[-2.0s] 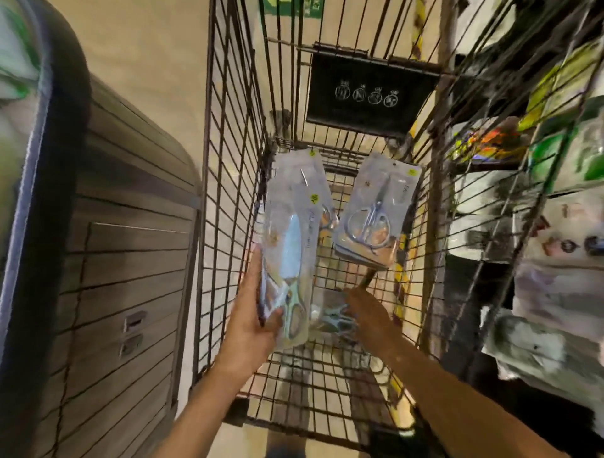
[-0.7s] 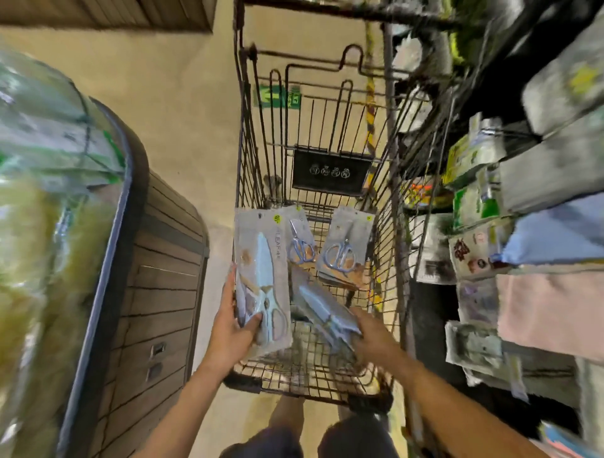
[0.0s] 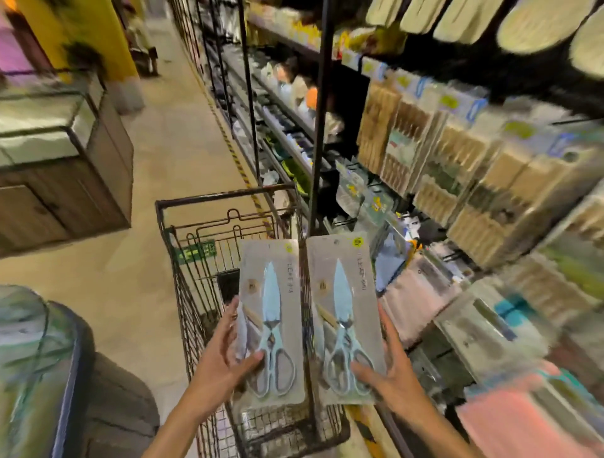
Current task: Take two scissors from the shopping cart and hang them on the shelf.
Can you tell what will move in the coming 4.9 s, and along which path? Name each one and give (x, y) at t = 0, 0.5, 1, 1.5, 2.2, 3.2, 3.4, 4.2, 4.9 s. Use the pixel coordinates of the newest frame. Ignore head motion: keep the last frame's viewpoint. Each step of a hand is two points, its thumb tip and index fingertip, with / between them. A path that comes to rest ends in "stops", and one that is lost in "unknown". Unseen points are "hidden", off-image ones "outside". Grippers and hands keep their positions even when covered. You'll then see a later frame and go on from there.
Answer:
packaged mint-green kitchen scissors: (271, 321) outside outside hidden hidden hidden hidden hidden hidden
packaged mint-green kitchen scissors: (345, 318) outside hidden hidden hidden hidden hidden hidden hidden
left hand: (266, 354)/(238, 298) outside/(432, 398) unknown
right hand: (350, 364)/(372, 307) outside unknown

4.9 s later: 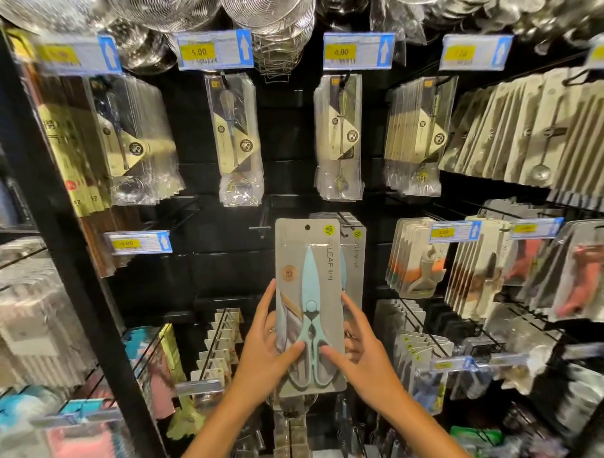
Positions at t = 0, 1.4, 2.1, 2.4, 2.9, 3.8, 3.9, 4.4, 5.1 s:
packaged mint-green kitchen scissors: (310, 304) (343, 292) (341, 277) stops
left hand: (308, 342)/(275, 282) (342, 329)/(320, 272) outside/(199, 421) outside unknown
right hand: (321, 348)/(342, 293) (352, 337)/(371, 286) (264, 436)/(248, 395) outside outside outside outside outside outside

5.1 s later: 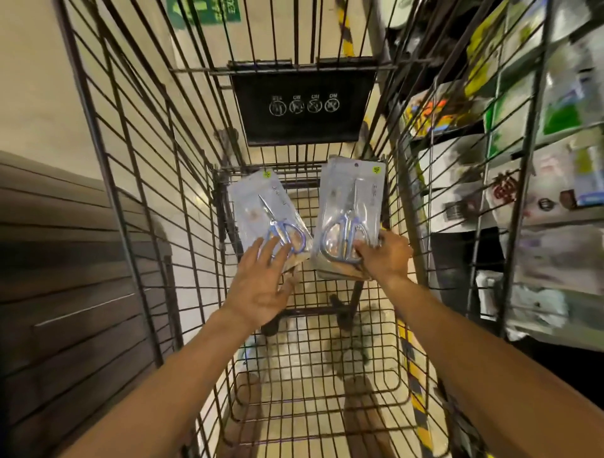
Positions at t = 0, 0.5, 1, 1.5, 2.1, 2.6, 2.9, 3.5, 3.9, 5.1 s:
packaged blue-handled steel scissors: (351, 213) (346, 214) (312, 238) (278, 232) (264, 226) hidden hidden hidden hidden hidden
packaged blue-handled steel scissors: hidden hidden (363, 210) (349, 220) (357, 234) hidden hidden hidden hidden hidden
left hand: (298, 274)/(288, 244) (298, 270)/(292, 235) (300, 281)/(278, 219) (278, 267)/(247, 214) (261, 272)/(221, 204) unknown
right hand: (352, 244)/(363, 241) (348, 245)/(365, 234) (342, 273)/(346, 246) (359, 246)/(371, 228) (367, 270)/(382, 239) unknown

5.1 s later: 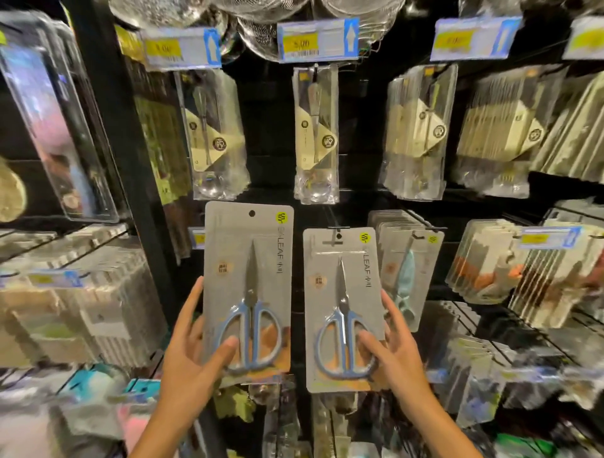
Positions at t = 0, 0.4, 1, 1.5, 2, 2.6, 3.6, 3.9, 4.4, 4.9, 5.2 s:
packaged blue-handled steel scissors: (248, 293) (247, 286) (241, 260) (239, 253) (266, 259) (308, 303) (337, 299) (335, 296) (333, 298) (327, 280) (325, 267)
packaged blue-handled steel scissors: (343, 309) (337, 302) (328, 271) (325, 219) (325, 219) (325, 219) (325, 219) (325, 219) (325, 219) (325, 219) hidden
left hand: (240, 336)/(202, 277) (237, 329)/(201, 272) (223, 308)/(188, 252) (220, 302)/(181, 244) (244, 310)/(208, 255) (288, 337)/(259, 277) (323, 325)/(296, 270) (323, 321)/(298, 265) (324, 322)/(296, 268) (326, 304)/(299, 254) (326, 291)/(300, 245)
right hand: (360, 331)/(379, 290) (354, 326)/(371, 288) (341, 286)/(358, 257) (328, 300)/(349, 269) (285, 306)/(307, 253) (319, 339)/(343, 291) (350, 333)/(372, 289) (351, 329)/(371, 284) (352, 329)/(370, 284) (338, 311)/(361, 267) (336, 295)/(358, 254)

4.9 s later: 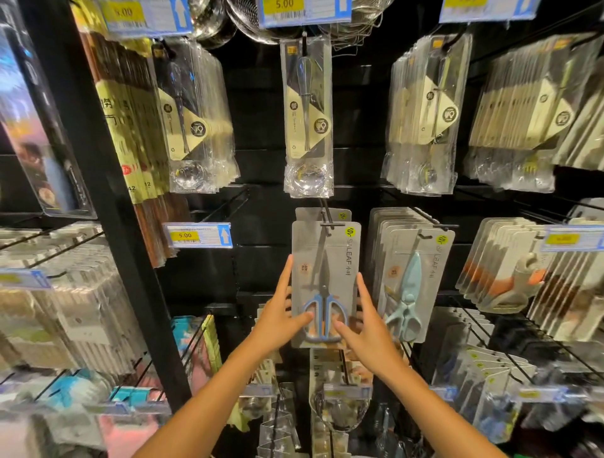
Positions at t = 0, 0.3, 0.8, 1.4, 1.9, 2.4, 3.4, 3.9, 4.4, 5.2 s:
packaged blue-handled steel scissors: (325, 283) (325, 269) (319, 249) stops
left hand: (320, 310)/(290, 255) (321, 296)/(294, 244) (293, 327)/(285, 283) outside unknown
right hand: (333, 318)/(360, 270) (332, 301)/(357, 255) (323, 334)/(327, 294) outside outside outside outside outside outside outside

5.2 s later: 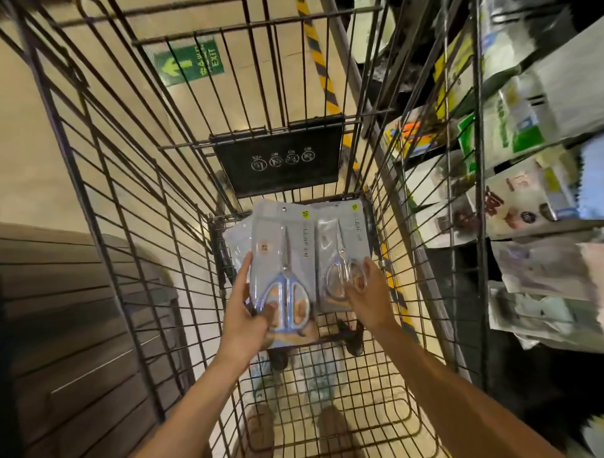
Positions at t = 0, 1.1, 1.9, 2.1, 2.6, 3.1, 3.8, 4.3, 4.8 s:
packaged blue-handled steel scissors: (284, 274) (235, 309) hidden hidden hidden hidden hidden hidden hidden
packaged blue-handled steel scissors: (342, 255) (401, 315) hidden hidden hidden hidden hidden hidden hidden
left hand: (278, 310)/(255, 256) (221, 430)/(131, 319) unknown
right hand: (338, 284)/(352, 265) (419, 362)/(465, 270) unknown

